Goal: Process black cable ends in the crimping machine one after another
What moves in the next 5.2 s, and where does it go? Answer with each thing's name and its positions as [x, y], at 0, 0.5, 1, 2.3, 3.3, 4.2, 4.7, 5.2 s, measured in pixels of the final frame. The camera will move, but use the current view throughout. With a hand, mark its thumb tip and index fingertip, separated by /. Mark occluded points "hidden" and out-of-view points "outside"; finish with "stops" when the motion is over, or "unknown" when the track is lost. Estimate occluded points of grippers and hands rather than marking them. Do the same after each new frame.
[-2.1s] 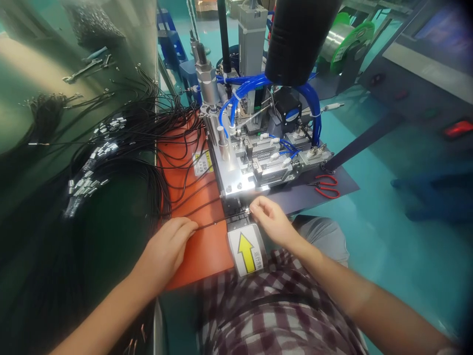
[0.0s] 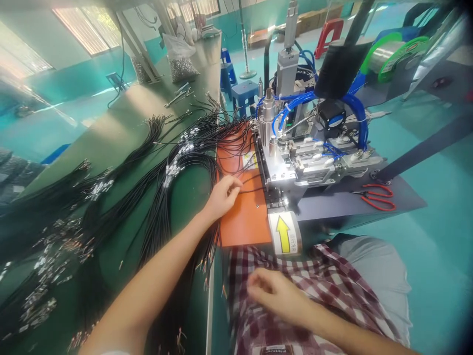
black cable: [236, 184] [270, 225] [279, 210] [281, 207] [280, 206] [271, 204] [277, 205] [278, 206]
left hand: [241, 185]/[242, 186] [280, 244]/[285, 225] [282, 211]/[285, 219] [278, 214]/[283, 215] [283, 207]/[282, 208] [274, 198]/[275, 205] [280, 204]/[281, 213] [281, 206]/[279, 211]
right hand: [248, 292]/[250, 293] [281, 235]/[283, 247] [294, 214]/[293, 213] [296, 207]/[288, 202] [283, 209]/[284, 215] [274, 208]/[277, 214] [278, 199]/[282, 205] [284, 203]/[285, 208]

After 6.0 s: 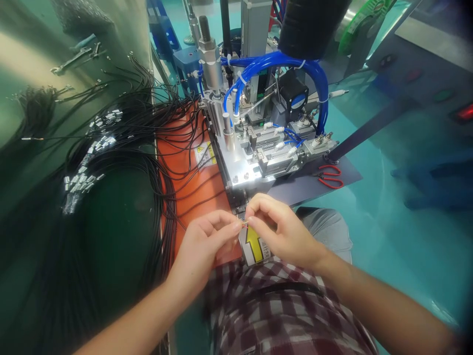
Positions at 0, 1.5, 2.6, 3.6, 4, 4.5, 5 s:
left hand: [244, 222]/[237, 234] [239, 220]/[238, 219] [242, 223]/[242, 222] [244, 224]/[242, 222] [243, 229]/[240, 231] [240, 227]/[238, 229] [237, 235]/[242, 236]
right hand: [250, 219]/[251, 226] [243, 222]/[245, 235] [251, 220]/[250, 229] [251, 225]/[250, 229] [253, 227]/[252, 234] [247, 220]/[247, 228] [251, 224]/[251, 231]

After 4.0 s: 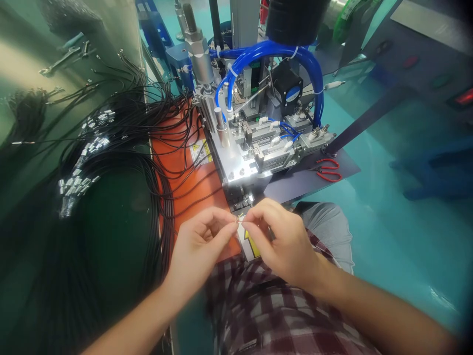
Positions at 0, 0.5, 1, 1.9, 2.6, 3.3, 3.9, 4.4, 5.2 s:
black cable: [237, 220] [236, 218] [236, 223] [228, 215] [229, 216] [231, 216] [229, 219] [229, 218] [237, 226]
left hand: [239, 225]/[237, 227] [236, 223]/[235, 225] [234, 231]/[239, 232] [232, 218]/[231, 225] [232, 216]/[232, 217] [229, 214]/[228, 206] [232, 222]/[225, 210] [232, 223]/[222, 215] [239, 233]/[240, 233]
right hand: [250, 223]/[248, 230] [243, 215]/[244, 224] [248, 220]/[248, 227] [249, 209]/[243, 207] [236, 209]/[239, 219] [236, 215]/[237, 225] [244, 216]/[234, 217] [242, 217]/[242, 223] [236, 228]/[246, 235]

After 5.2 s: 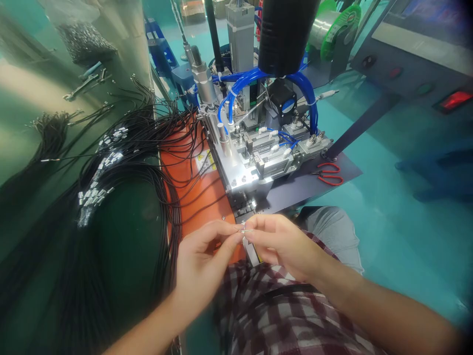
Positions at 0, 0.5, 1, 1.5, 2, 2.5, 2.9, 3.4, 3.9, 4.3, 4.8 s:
left hand: [243, 236]/[244, 236] [245, 231]/[244, 230] [245, 231]/[242, 233] [240, 225]/[237, 236] [245, 227]/[243, 238] [249, 233]/[246, 241] [245, 230]/[240, 241] [243, 228]/[236, 239] [242, 226]/[237, 237] [239, 224]/[235, 233] [243, 221]/[239, 234]
right hand: [241, 231]/[250, 238] [243, 230]/[253, 240] [240, 232]/[250, 239] [239, 235]/[245, 244] [246, 222]/[249, 229] [244, 227]/[249, 234] [249, 217]/[252, 228] [246, 226]/[250, 232] [240, 225]/[245, 230] [240, 223]/[247, 234] [248, 222]/[251, 228]

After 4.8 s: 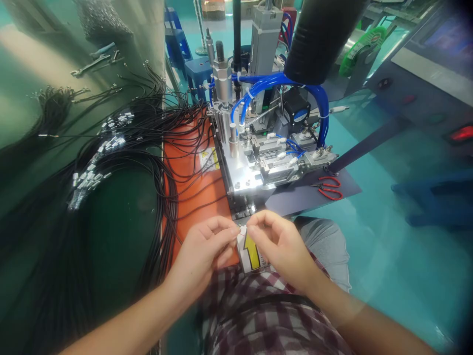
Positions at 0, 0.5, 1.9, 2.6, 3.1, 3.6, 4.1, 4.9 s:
black cable: [240, 229] [250, 220] [252, 216] [255, 218] [256, 219] [255, 221] [252, 217] [255, 222]
left hand: [243, 226]/[236, 239] [253, 214]/[247, 228] [253, 213]/[250, 223] [257, 217]/[252, 228] [258, 217]/[252, 229] [259, 218]/[254, 229] [254, 214]/[251, 225] [259, 219]/[252, 232]
right hand: [247, 228]/[249, 234] [252, 218]/[253, 225] [256, 216]/[258, 224] [258, 211]/[259, 222] [258, 211]/[261, 223] [259, 218]/[261, 227] [256, 217]/[258, 226] [260, 214]/[271, 230]

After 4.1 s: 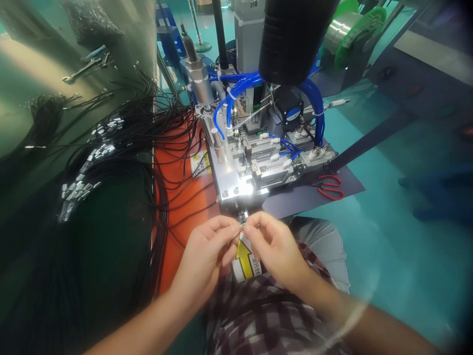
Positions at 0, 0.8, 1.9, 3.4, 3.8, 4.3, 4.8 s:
black cable: [241, 228] [243, 233] [242, 219] [247, 216] stops
left hand: [242, 226]/[240, 237] [248, 231]/[240, 244] [236, 224]/[244, 220] [230, 229]/[244, 215] [236, 225]/[245, 216] [236, 224]/[245, 217] [233, 226]/[245, 216]
right hand: [245, 227]/[248, 236] [249, 225]/[261, 242] [251, 212]/[256, 221] [250, 208]/[257, 220] [251, 211]/[254, 219] stops

